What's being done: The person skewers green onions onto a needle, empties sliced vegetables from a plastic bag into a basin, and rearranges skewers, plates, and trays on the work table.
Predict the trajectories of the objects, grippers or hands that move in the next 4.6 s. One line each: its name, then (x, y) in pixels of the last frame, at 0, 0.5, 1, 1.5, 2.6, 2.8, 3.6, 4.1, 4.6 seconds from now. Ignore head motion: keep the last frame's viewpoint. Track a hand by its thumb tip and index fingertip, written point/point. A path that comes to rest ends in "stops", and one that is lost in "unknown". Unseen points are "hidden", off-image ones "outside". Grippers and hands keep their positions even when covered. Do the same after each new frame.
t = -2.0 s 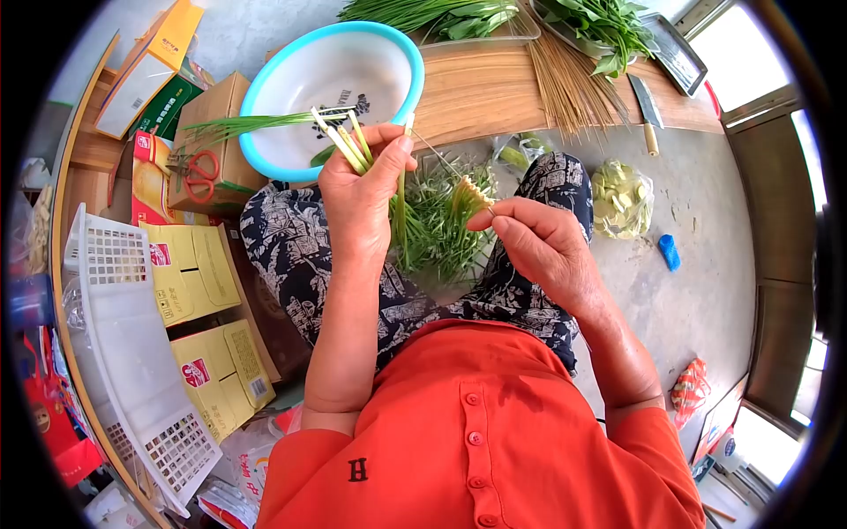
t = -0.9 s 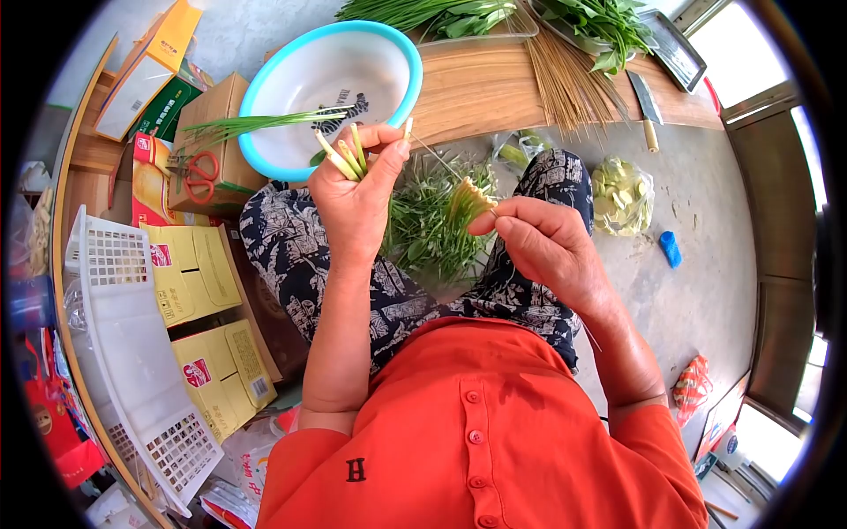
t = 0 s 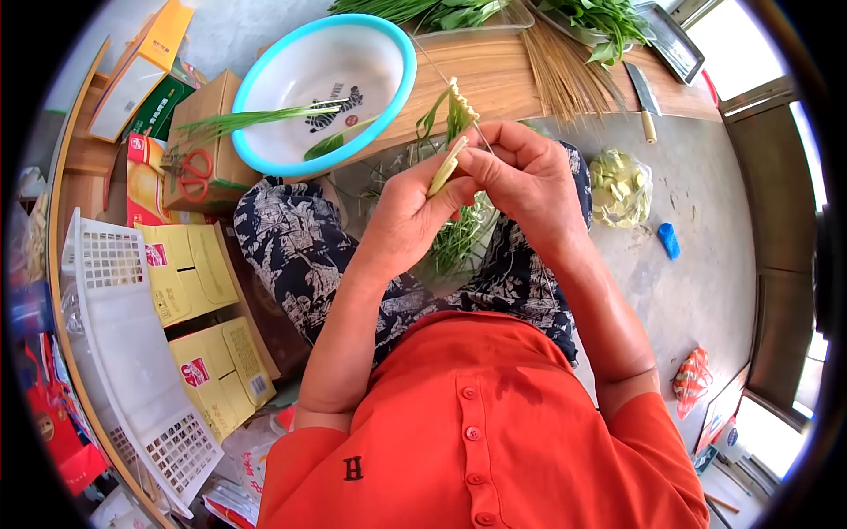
metal skewer with threaded green onions: (462, 106) (484, 92) (472, 169) (468, 176) (466, 179) (467, 180) (462, 180) (452, 110) (463, 103)
bunch of green onions: (443, 172) (416, 172) (379, 179) (374, 179) (372, 181) (369, 181) (373, 180) (431, 178) (417, 192)
left hand: (469, 176)/(473, 182) (458, 158)/(454, 149) (403, 129)/(411, 124) (387, 125)/(401, 119) (387, 127)/(398, 121) (387, 129)/(396, 122) (420, 156)/(422, 152) (471, 181)/(473, 181) (444, 167)/(463, 175)
right hand: (469, 152)/(462, 150) (480, 140)/(480, 144) (509, 200)/(490, 210) (504, 211)/(487, 220) (501, 210)/(484, 220) (502, 212)/(485, 224) (496, 212)/(480, 228) (463, 163)/(456, 154) (470, 152)/(466, 157)

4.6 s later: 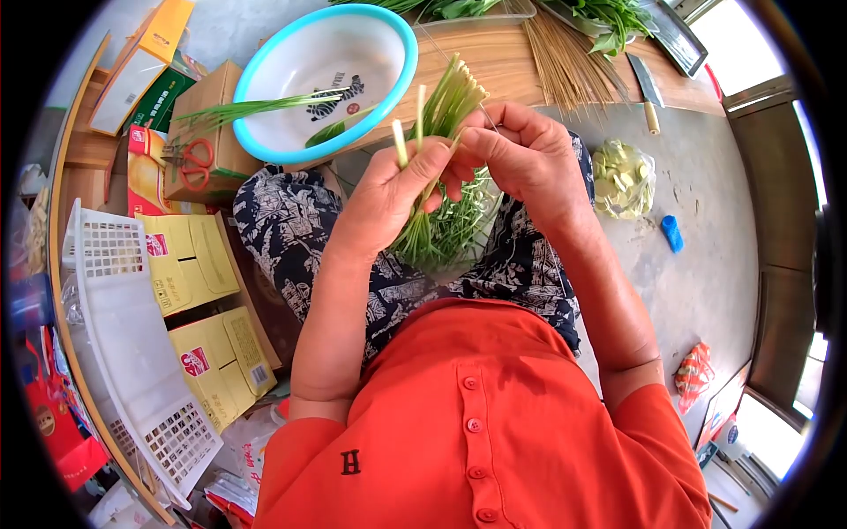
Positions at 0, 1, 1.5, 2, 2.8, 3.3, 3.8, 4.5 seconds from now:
metal skewer with threaded green onions: (463, 83) (470, 152) (455, 97) (454, 99) (452, 103) (452, 101) (458, 149) (426, 132)
bunch of green onions: (417, 172) (375, 164) (387, 157) (394, 160) (395, 156) (398, 161) (366, 161) (375, 149)
left hand: (444, 146)/(464, 156) (398, 113)/(400, 107) (437, 122)/(430, 112) (437, 118)/(434, 117) (436, 120)/(428, 124) (445, 128)/(439, 119) (382, 104)/(393, 101) (358, 77)/(370, 73)
right hand: (471, 131)/(467, 136) (502, 188)/(486, 197) (449, 152)/(446, 143) (450, 153)/(454, 157) (449, 157)/(454, 161) (452, 157)/(454, 159) (496, 178)/(476, 190) (435, 172)/(430, 169)

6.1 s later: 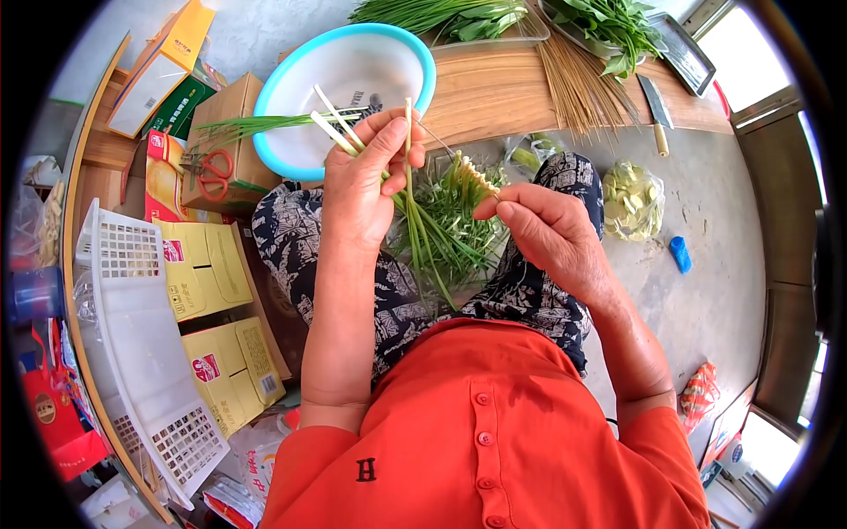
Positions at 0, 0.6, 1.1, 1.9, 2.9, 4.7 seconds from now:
metal skewer with threaded green onions: hidden (480, 184) (480, 185) (506, 98) (485, 175) (485, 191)
bunch of green onions: hidden (379, 182) (393, 181) (470, 174) (399, 186) (391, 193)

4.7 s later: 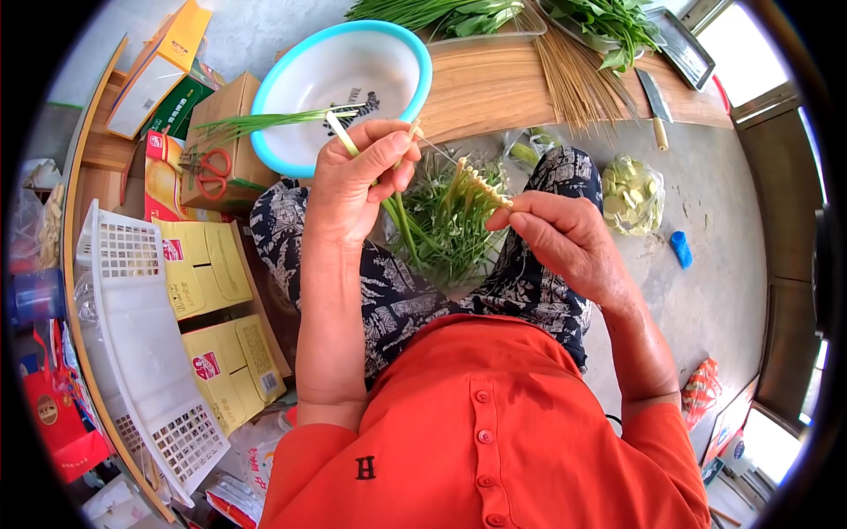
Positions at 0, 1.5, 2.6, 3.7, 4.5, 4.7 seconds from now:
metal skewer with threaded green onions: (478, 184) (479, 162) (473, 170) (473, 177) (496, 157) (494, 157)
bunch of green onions: (384, 188) (399, 166) hidden (401, 173) hidden hidden
left hand: (401, 135)/(412, 133) (408, 121)/(413, 115) unknown
right hand: (518, 218)/(503, 231) (516, 203)/(496, 214) (512, 212)/(492, 225) (514, 214)/(493, 229) (516, 175)/(503, 188) (516, 177)/(504, 188)

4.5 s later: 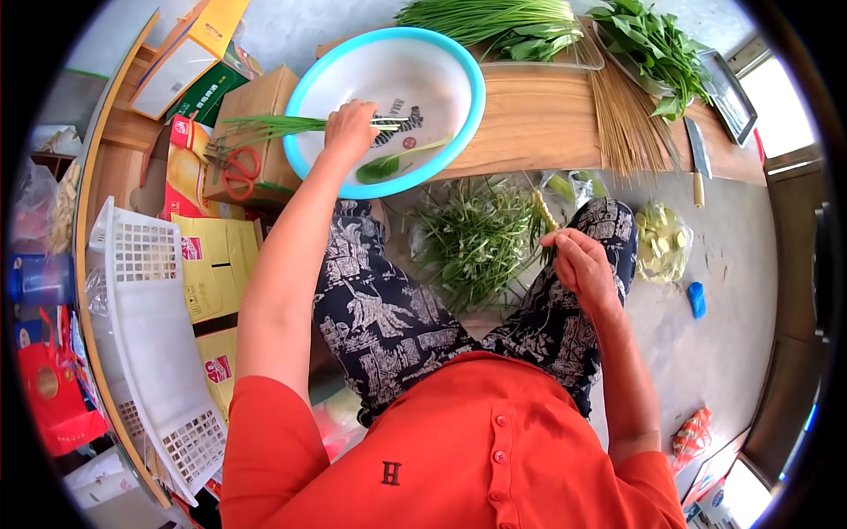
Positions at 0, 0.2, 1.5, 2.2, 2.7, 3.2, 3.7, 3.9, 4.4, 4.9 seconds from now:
metal skewer with threaded green onions: (544, 213) (542, 211) (591, 141) (521, 253) (517, 255) (521, 255) (525, 259) (526, 261) (528, 248) (575, 174)
bunch of green onions: (311, 124) (313, 125) (481, 234) (430, 232) (426, 235) (426, 234) (423, 237) (422, 237) (438, 237) (524, 267)
left hand: (373, 126)/(373, 114) (371, 123)/(375, 115) (535, 232)/(519, 214) (458, 187)/(464, 175) (464, 190)/(461, 173) (464, 190)/(458, 175) (464, 192)/(457, 178) (465, 197)/(461, 181) (490, 218)/(486, 207) (546, 263)/(545, 234)
right hand: (561, 236)/(546, 246) (560, 236)/(547, 245) (576, 207)/(572, 210) (550, 311)/(529, 307) (548, 312)/(526, 310) (551, 312)/(529, 311) (554, 315)/(530, 314) (555, 316)/(531, 317) (554, 304)/(529, 308) (570, 247)/(556, 235)

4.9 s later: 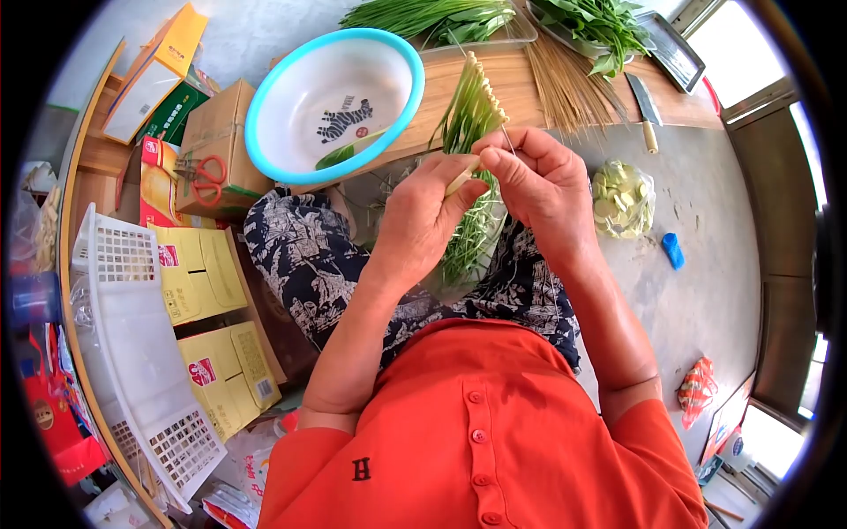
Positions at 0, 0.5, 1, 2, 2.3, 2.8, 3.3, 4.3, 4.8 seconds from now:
metal skewer with threaded green onions: (482, 90) (486, 93) (468, 180) (466, 181) (468, 185) (469, 188) (469, 170) (460, 177) (464, 178)
bunch of green onions: (457, 183) (426, 182) (393, 196) (390, 198) (387, 201) (386, 203) (394, 195) (389, 180) (394, 184)
left hand: (480, 181)/(478, 161) (470, 164)/(474, 158) (398, 135)/(409, 131) (396, 136)/(407, 131) (396, 141)/(404, 132) (401, 147)/(405, 140) (409, 140)/(431, 129) (385, 132)/(402, 118) (392, 135)/(407, 126)
right hand: (491, 151)/(480, 148) (493, 150)/(485, 152) (508, 223)/(493, 233) (506, 222)/(492, 232) (507, 223)/(493, 236) (508, 226)/(492, 238) (510, 209)/(491, 224) (502, 219)/(486, 235) (505, 218)/(488, 234)

